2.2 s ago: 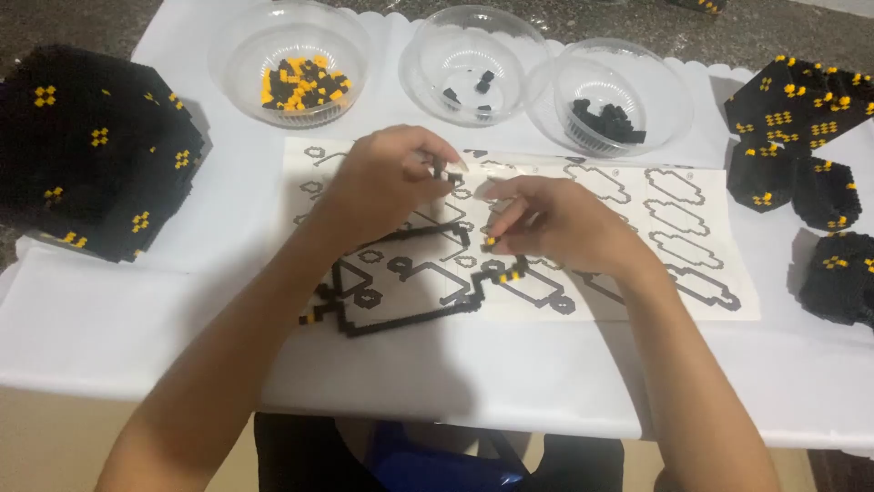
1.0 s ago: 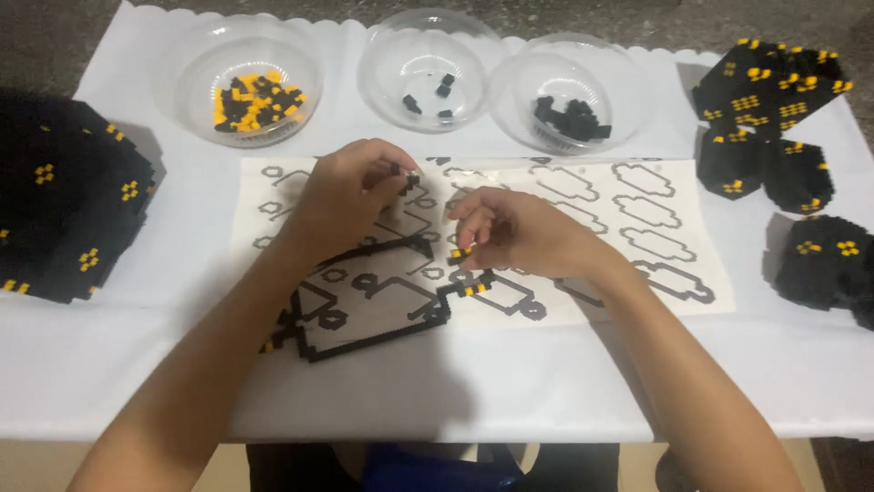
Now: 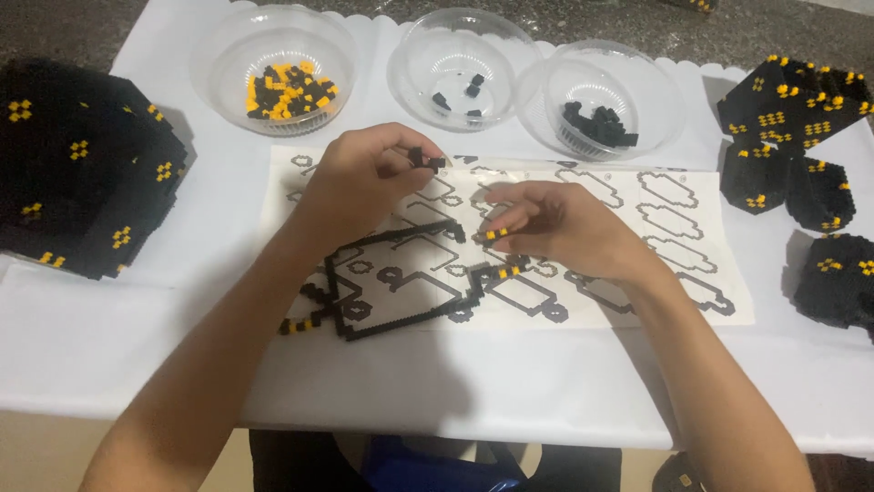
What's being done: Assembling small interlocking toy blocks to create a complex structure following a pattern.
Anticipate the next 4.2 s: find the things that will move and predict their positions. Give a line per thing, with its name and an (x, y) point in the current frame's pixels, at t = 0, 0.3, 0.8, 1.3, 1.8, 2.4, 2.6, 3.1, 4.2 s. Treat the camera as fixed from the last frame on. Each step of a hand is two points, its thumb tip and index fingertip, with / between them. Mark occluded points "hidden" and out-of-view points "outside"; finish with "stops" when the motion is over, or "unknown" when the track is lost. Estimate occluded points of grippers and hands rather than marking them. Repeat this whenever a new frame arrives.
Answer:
black and yellow block frame: (402, 277) (405, 279) (404, 275) (411, 263) (434, 255) (443, 265) (443, 267) (431, 215) (420, 174)
small black block piece: (425, 160) (428, 161) (429, 155) (455, 178) (420, 125) (411, 114) (422, 130) (498, 195) (498, 204)
left hand: (418, 181)/(431, 162) (425, 180)/(436, 155) (421, 170)/(434, 139) (451, 194)/(452, 153) (415, 138)/(420, 118) (405, 120)/(409, 95) (415, 130)/(424, 108) (488, 214)/(489, 176) (486, 225)/(479, 208)
right hand: (499, 253)/(478, 209) (491, 254)/(482, 212) (491, 251)/(481, 217) (507, 224)/(485, 198) (511, 194)/(502, 224) (513, 225)/(500, 227) (511, 228)/(500, 227) (526, 194)/(510, 192) (505, 188)/(490, 179)

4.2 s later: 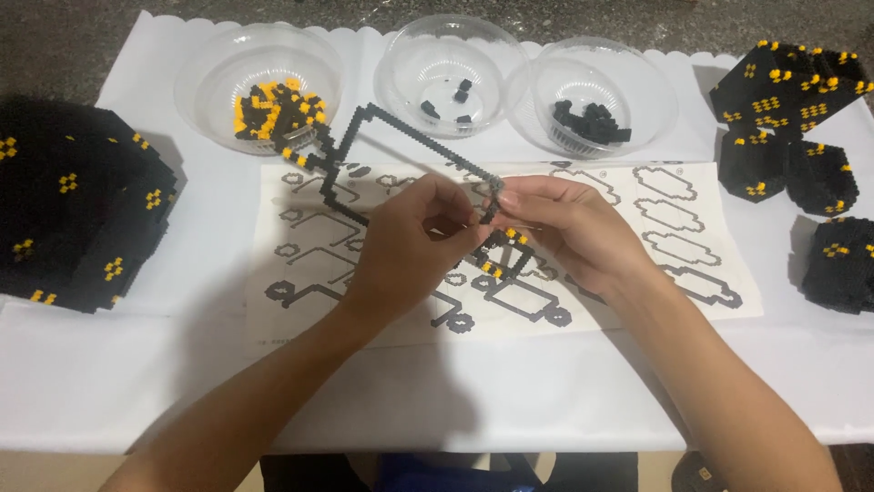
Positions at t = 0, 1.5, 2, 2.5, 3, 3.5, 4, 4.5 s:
black and yellow block frame: (407, 184) (418, 234) (411, 262) (405, 271) stops
small white plastic hammer: (378, 206) (378, 206) (370, 198) (365, 191) (458, 219) (472, 225) (465, 227) (472, 218)
left hand: (477, 232)/(468, 216) (487, 246)/(477, 234) (439, 167)/(430, 175) (341, 194)/(360, 181) (442, 214)/(455, 220) (454, 222)/(462, 220) (446, 228)/(456, 230) (454, 211)/(462, 215)
right hand: (494, 194)/(479, 185) (494, 226)/(486, 216) (481, 243)/(474, 224) (477, 259)/(467, 217) (485, 268)/(471, 213) (496, 272)/(476, 231) (502, 270)/(478, 239) (504, 277)/(477, 244)

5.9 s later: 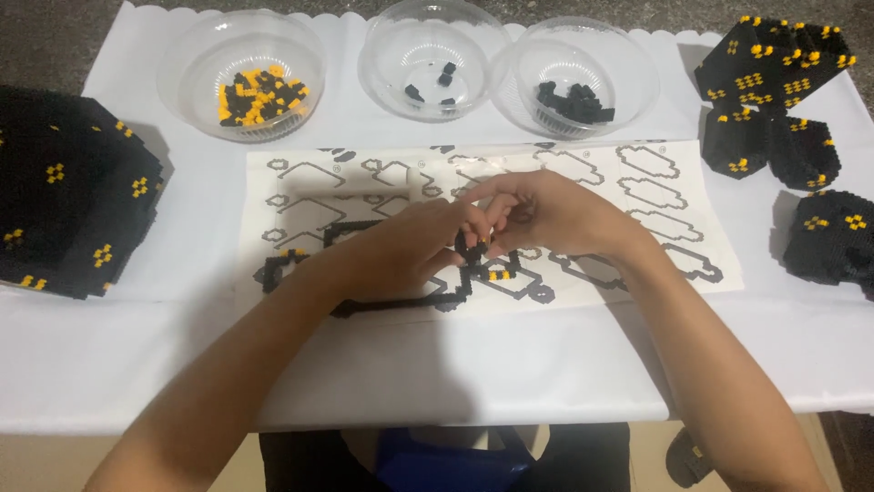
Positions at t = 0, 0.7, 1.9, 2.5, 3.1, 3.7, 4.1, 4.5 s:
black and yellow block frame: (396, 265) (393, 256) (394, 244) (385, 229) (376, 239) (383, 230) (391, 247) (413, 261)
left hand: (458, 258)/(480, 237) (475, 262)/(480, 234) (470, 245)/(474, 224) (464, 246)/(480, 201) (456, 219)/(454, 177) (415, 140)/(396, 145) (420, 174)/(425, 132) (442, 195)/(453, 156)
right hand: (488, 261)/(458, 206) (478, 250)/(451, 199) (486, 232)/(464, 221) (497, 202)/(470, 183) (484, 205)/(462, 175) (467, 193)/(465, 203) (472, 193)/(464, 203) (479, 194)/(467, 197)

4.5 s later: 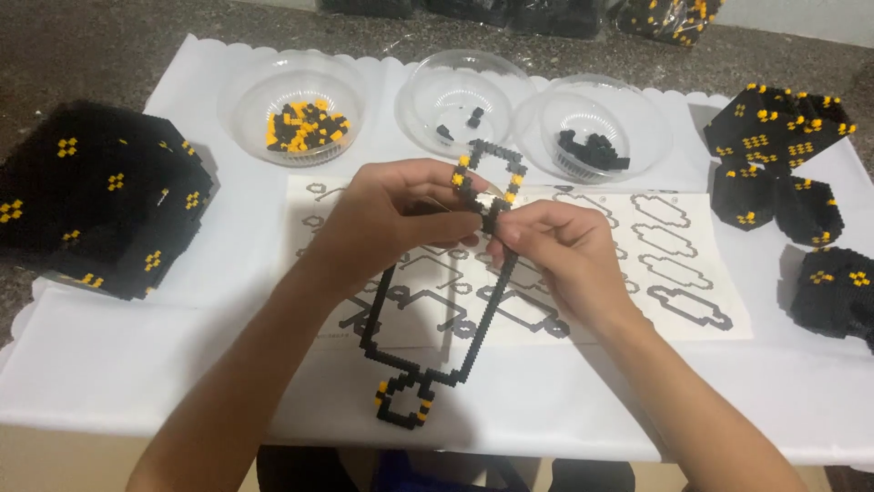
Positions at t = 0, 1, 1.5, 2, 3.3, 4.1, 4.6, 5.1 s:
black and yellow block frame: (441, 290) (437, 287) (437, 289) (438, 305) (405, 280) (405, 252) stops
small white plastic hammer: hidden hidden hidden hidden (454, 204) (465, 200) (442, 178) (460, 193)
left hand: (474, 231)/(486, 196) (476, 222)/(479, 207) (473, 226)/(476, 203) (451, 235)/(470, 202) (423, 205)/(431, 222) (442, 197)/(445, 211) (422, 209)/(429, 189) (429, 237)/(434, 203)
right hand: (505, 232)/(495, 234) (502, 232)/(495, 226) (498, 236)/(485, 220) (513, 212)/(495, 186) (495, 291)/(483, 227) stops

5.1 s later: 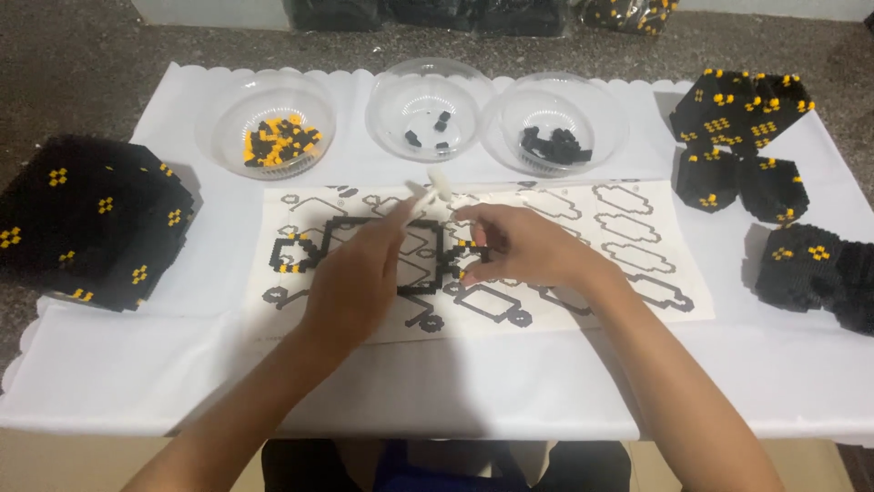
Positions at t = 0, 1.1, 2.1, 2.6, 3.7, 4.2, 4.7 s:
small white plastic hammer: (429, 195) (433, 210) (425, 241) (445, 247) (445, 250) (441, 222) (434, 233)
left hand: (397, 239)/(403, 207) (397, 253)/(407, 219) (391, 261)/(398, 235) (393, 281)/(408, 255) (406, 281)/(423, 255) (415, 259)/(425, 226) (395, 280)/(410, 242)

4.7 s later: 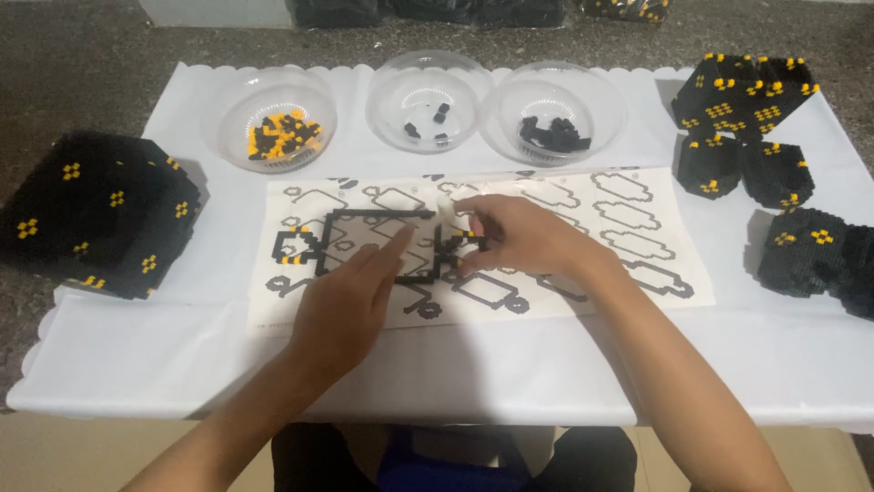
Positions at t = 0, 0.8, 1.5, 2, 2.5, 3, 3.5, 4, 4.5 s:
black and yellow block frame: (381, 246) (372, 246) (371, 249) (391, 255) (404, 242) (433, 209) (454, 226) (459, 265) (458, 266)
small white plastic hammer: (429, 223) (366, 234) (358, 233) (294, 249) (266, 223) hidden hidden hidden hidden
left hand: (391, 269)/(406, 232) (344, 282)/(350, 250) (339, 279)/(343, 248) (266, 291)/(289, 288) (240, 254)/(251, 231) (340, 207)/(322, 182) (359, 215)/(367, 188) (359, 268)/(378, 239) (356, 261)/(372, 231)
right hand: (460, 279)/(455, 212) (459, 267)/(444, 214) (457, 270)/(442, 216) (466, 278)/(455, 224) (485, 272)/(466, 199) (514, 241)/(493, 177) (528, 207)/(513, 187) (518, 238)/(508, 224) (514, 231)/(507, 223)

